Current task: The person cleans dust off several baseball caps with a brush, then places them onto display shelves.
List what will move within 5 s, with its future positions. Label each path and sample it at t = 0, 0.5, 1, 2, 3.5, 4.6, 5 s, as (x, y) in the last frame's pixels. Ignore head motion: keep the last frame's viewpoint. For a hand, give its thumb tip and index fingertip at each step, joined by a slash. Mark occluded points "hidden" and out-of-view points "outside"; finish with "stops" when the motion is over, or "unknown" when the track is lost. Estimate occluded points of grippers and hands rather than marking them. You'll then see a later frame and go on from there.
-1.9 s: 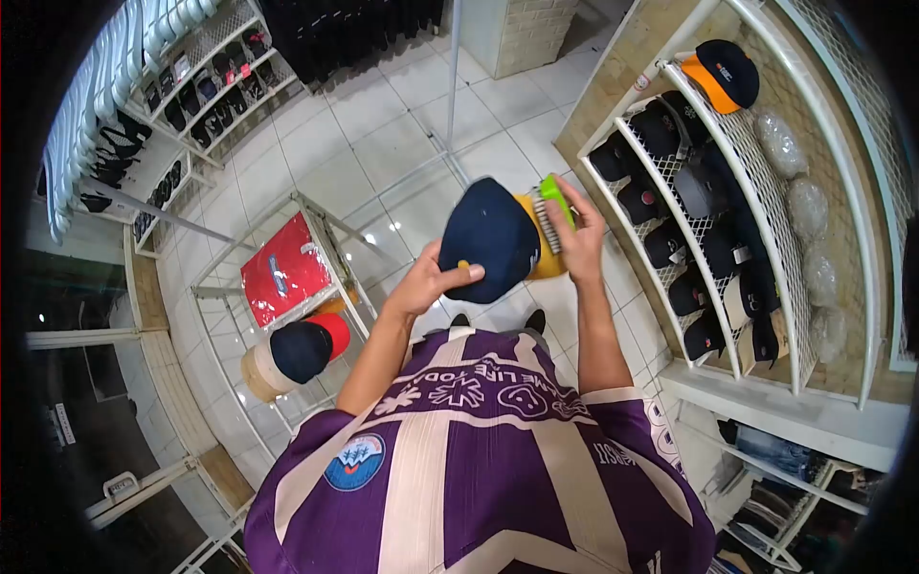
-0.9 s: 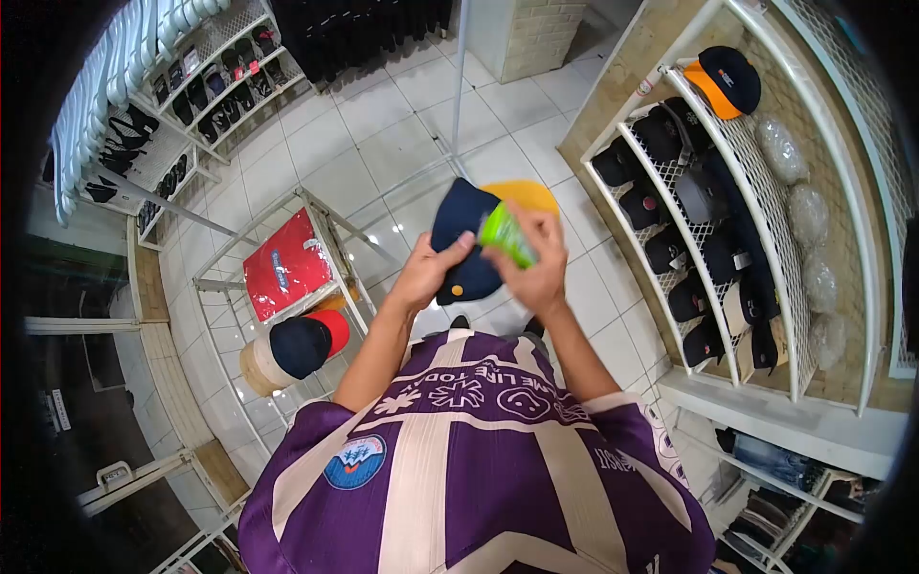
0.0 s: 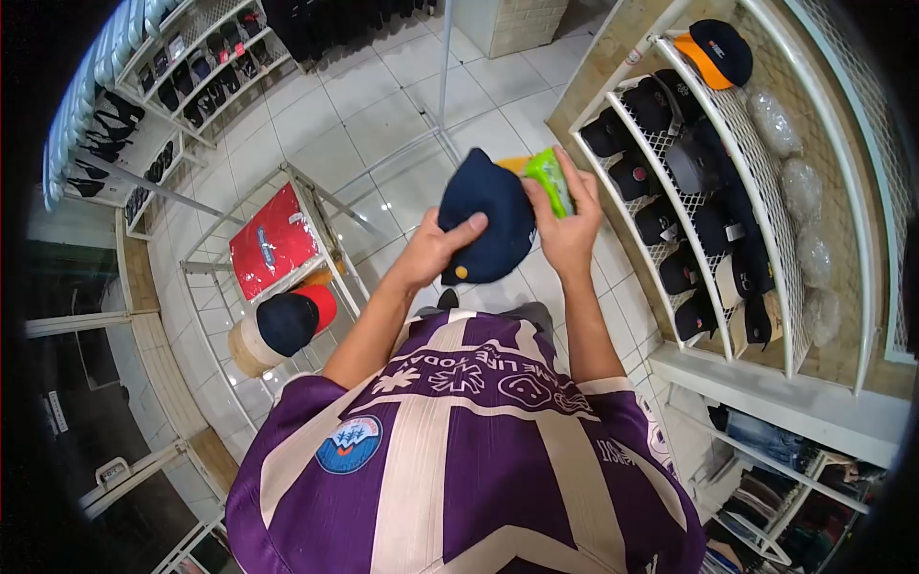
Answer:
navy cap with yellow brim: (488, 215) (587, 242) (612, 315) (608, 340) (609, 283) (604, 303) (598, 320)
green cleaning brush: (549, 184) (642, 230) (657, 271) (644, 289) (649, 241) (598, 280) (605, 249)
left hand: (483, 216)/(493, 217) (577, 248)/(573, 238) (596, 332)/(589, 304) (572, 337)/(585, 317) (621, 313)/(621, 284) (576, 316)/(571, 297) (581, 324)/(578, 299)
right hand: (524, 186)/(555, 150) (618, 239)/(645, 200) (648, 296)/(652, 246) (634, 306)/(641, 264) (624, 255)/(636, 221) (592, 295)/(609, 245) (597, 261)/(612, 220)

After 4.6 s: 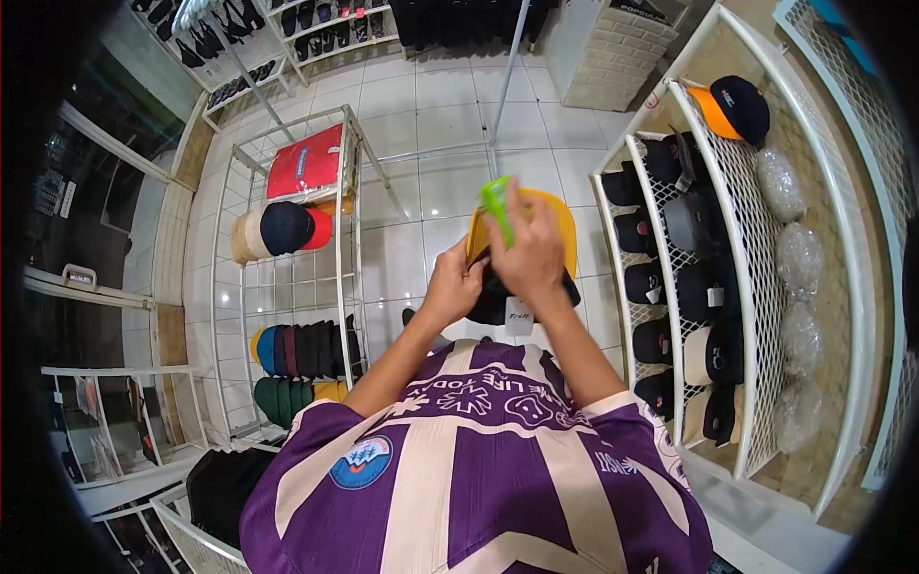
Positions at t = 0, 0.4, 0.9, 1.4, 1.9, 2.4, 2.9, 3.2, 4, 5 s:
navy cap with yellow brim: (517, 261) (504, 272) (498, 257) (503, 269) (497, 266) (487, 263) (479, 264) (488, 264) (486, 255) (506, 230)
green cleaning brush: (498, 208) (526, 201) (499, 220) (533, 208) (541, 211) (531, 217) (509, 223) (525, 208) (533, 221) (596, 218)
left hand: (483, 259)/(486, 241) (485, 268)/(489, 242) (478, 249)/(477, 224) (487, 250)/(488, 252) (474, 245)/(476, 248) (466, 242)/(472, 244) (466, 245)/(469, 247) (473, 251)/(474, 253) (460, 237)/(465, 243) (443, 232)/(453, 222)
right hand: (488, 220)/(516, 180) (515, 208)/(540, 178) (494, 231)/(511, 191) (520, 221)/(536, 184) (528, 220)/(549, 187) (519, 228)/(537, 192) (500, 240)/(513, 202) (514, 219)/(527, 183) (510, 235)/(529, 199) (564, 220)/(598, 195)

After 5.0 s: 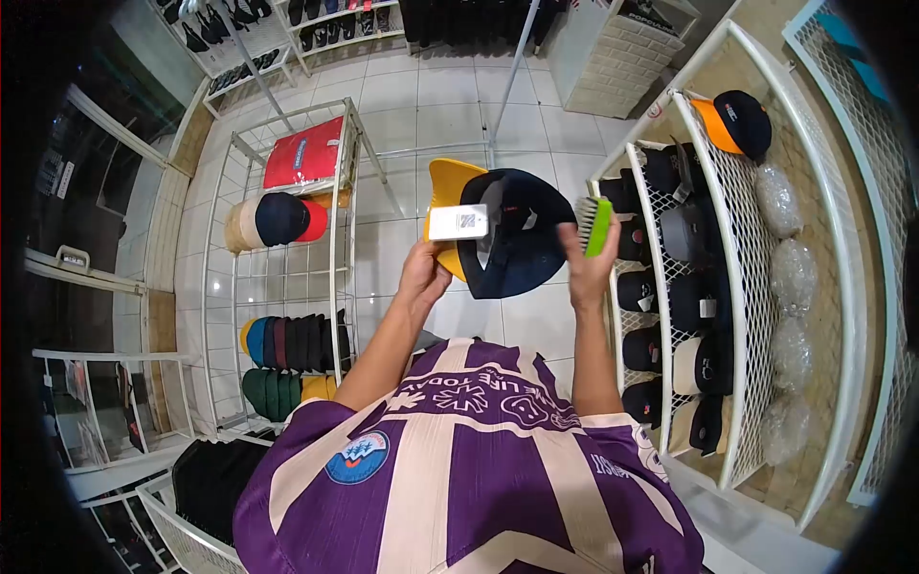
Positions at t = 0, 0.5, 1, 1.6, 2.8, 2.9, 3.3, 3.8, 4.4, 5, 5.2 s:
navy cap with yellow brim: (503, 232) (510, 267) (491, 283) (494, 276) (520, 226) (514, 219) (465, 226) (469, 220) (460, 216) (458, 223) (447, 233)
green cleaning brush: (595, 225) (570, 219) (544, 218) (524, 220) (559, 230) (558, 225) (513, 223) (546, 221) (519, 195) (515, 200) (481, 191)
left hand: (440, 231)/(450, 222) (493, 244)/(465, 222) (462, 251)/(444, 262) (458, 257)/(458, 245) (485, 223)/(475, 200) (485, 223)/(477, 191) (459, 206)/(482, 207) (429, 223)/(475, 203) (425, 218)/(466, 197) (429, 220)/(463, 206) (425, 223)/(460, 209)
right hand: (562, 226)/(597, 202) (548, 248)/(551, 212) (533, 231)/(566, 189) (507, 222)/(548, 209) (545, 231)/(576, 218) (538, 220)/(573, 207) (489, 236)/(529, 202) (528, 211)/(568, 219) (495, 189)/(538, 195) (494, 192)/(534, 196) (466, 186)/(508, 193)

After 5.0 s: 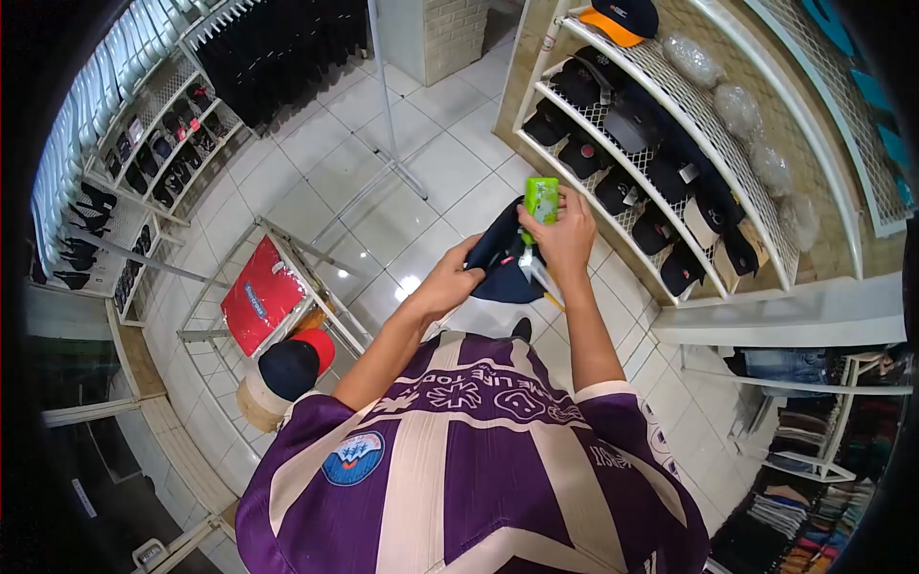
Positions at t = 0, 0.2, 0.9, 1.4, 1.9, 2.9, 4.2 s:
navy cap with yellow brim: (507, 258) (505, 273) (505, 269) (508, 271) (515, 260) (495, 261) (583, 207)
green cleaning brush: (540, 205) (515, 219) (527, 213) (535, 216) (573, 209) (533, 240) (692, 165)
left hand: (482, 275)/(495, 240) (482, 280)/(495, 244) (481, 284)/(497, 256) (476, 279)/(491, 254) (474, 282)/(492, 251) (474, 245)/(474, 230) (545, 176)/(550, 179)
right hand: (518, 211)/(552, 191) (502, 224)/(534, 205) (511, 217)/(541, 200) (516, 220)/(545, 197) (556, 212)/(583, 199) (527, 263)/(530, 222) (687, 172)/(703, 150)

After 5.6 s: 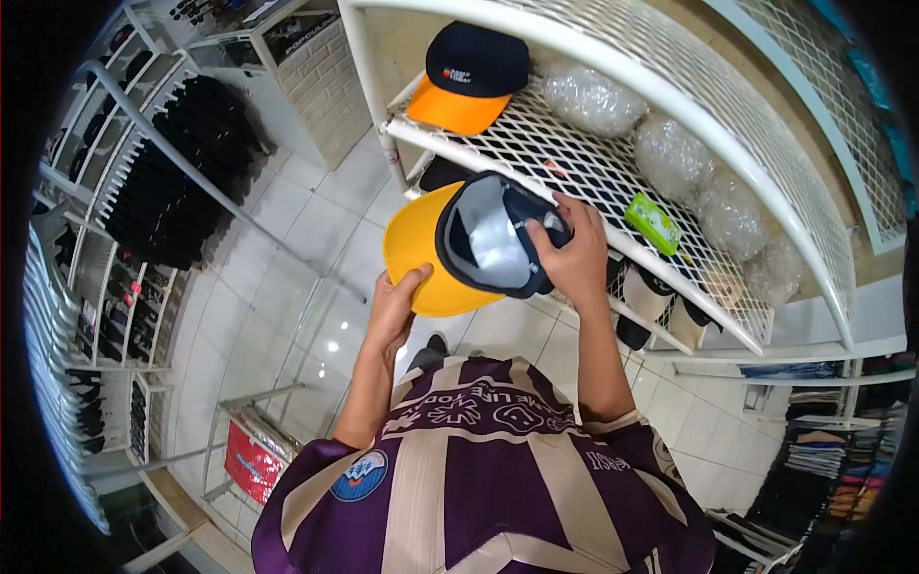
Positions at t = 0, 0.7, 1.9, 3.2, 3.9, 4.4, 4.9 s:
navy cap with yellow brim: (471, 244) (459, 198) (476, 210) (491, 175) (573, 124) (560, 120) (561, 116)
crumpled clear plastic ball: (592, 98) (571, 99) (515, 176) (527, 186) hidden hidden hidden
left hand: (424, 268)/(429, 258) (390, 209)/(401, 198) (443, 238)/(452, 232) (419, 226)/(437, 203) (499, 155)/(533, 125) (518, 172)/(534, 143) (516, 164)/(527, 135)
right hand: (538, 224)/(557, 199) (552, 134)/(613, 87) (503, 202)/(550, 171) (528, 183)/(573, 147) (602, 159)/(628, 142) (556, 160)/(602, 146) (545, 158)/(588, 149)

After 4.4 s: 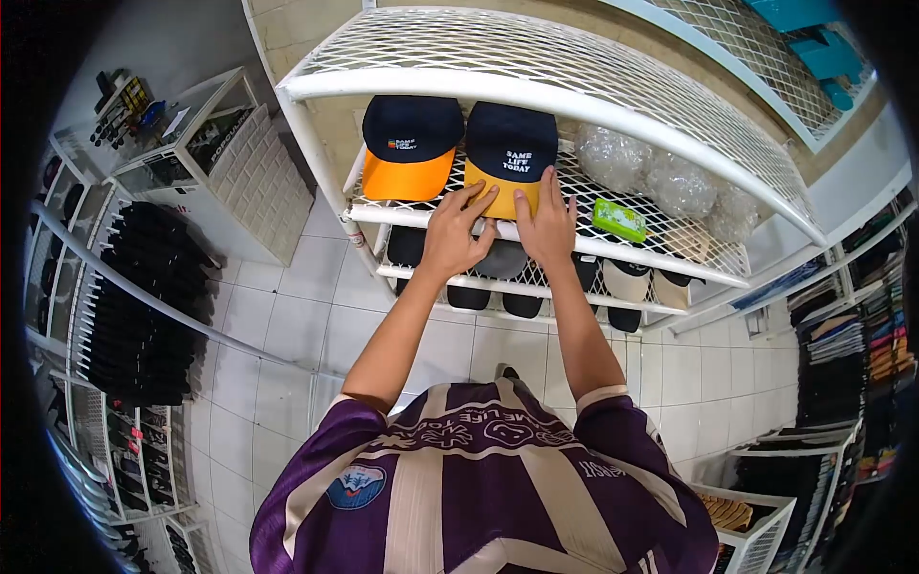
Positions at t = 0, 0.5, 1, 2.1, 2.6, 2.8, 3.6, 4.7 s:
green cleaning brush: (620, 220) (620, 220) (620, 220) (620, 220) (620, 220) (620, 220) (620, 220) (571, 368)
navy cap with red brim: hidden hidden outside outside outside outside (542, 563) (668, 481)
left hand: (489, 220)/(495, 188) (484, 212)/(484, 182) (485, 322)/(449, 294) outside outside outside (460, 482)/(468, 460) (529, 409)/(551, 391)
right hand: (516, 196)/(551, 168) (507, 198)/(541, 176) (514, 298)/(536, 255) outside outside outside/(376, 571) (519, 384)/(497, 388) (568, 380)/(561, 342)

